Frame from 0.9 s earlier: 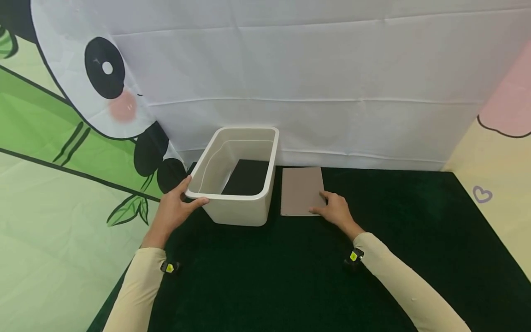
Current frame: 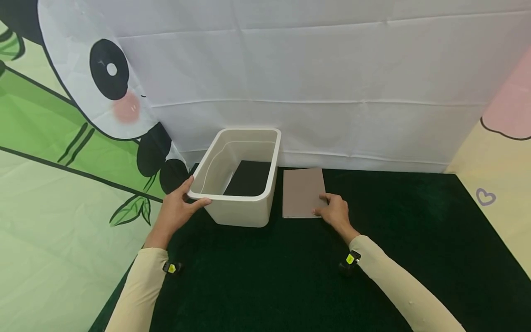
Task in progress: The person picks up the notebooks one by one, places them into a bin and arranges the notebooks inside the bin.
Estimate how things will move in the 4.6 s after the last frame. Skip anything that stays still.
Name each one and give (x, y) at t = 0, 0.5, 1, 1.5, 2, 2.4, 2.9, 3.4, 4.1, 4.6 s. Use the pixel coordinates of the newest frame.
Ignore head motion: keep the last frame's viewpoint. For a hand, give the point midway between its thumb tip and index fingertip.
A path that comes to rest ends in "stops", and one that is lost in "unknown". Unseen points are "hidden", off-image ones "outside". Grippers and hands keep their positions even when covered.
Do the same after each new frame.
pinkish-brown notebook: (304, 193) (303, 194) (303, 193) (303, 192) (309, 190) (316, 188) (321, 177) (319, 157) (298, 144) (273, 145)
right hand: (309, 202) (308, 202) (306, 202) (309, 198) (316, 194) (324, 190) (332, 178) (333, 159) (312, 145) (285, 144)

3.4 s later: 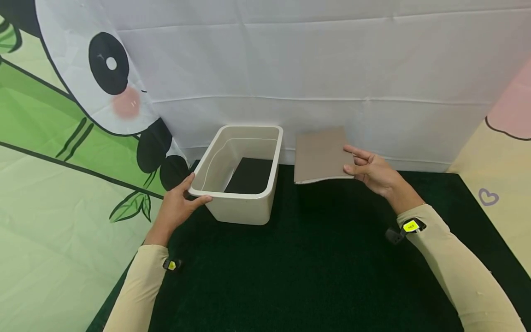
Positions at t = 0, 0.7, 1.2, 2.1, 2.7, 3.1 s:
pinkish-brown notebook: (322, 156) (300, 142) (276, 143) (247, 151) (241, 154) (239, 159)
right hand: (336, 158) (315, 143) (287, 142) (251, 147) (242, 149) (238, 153)

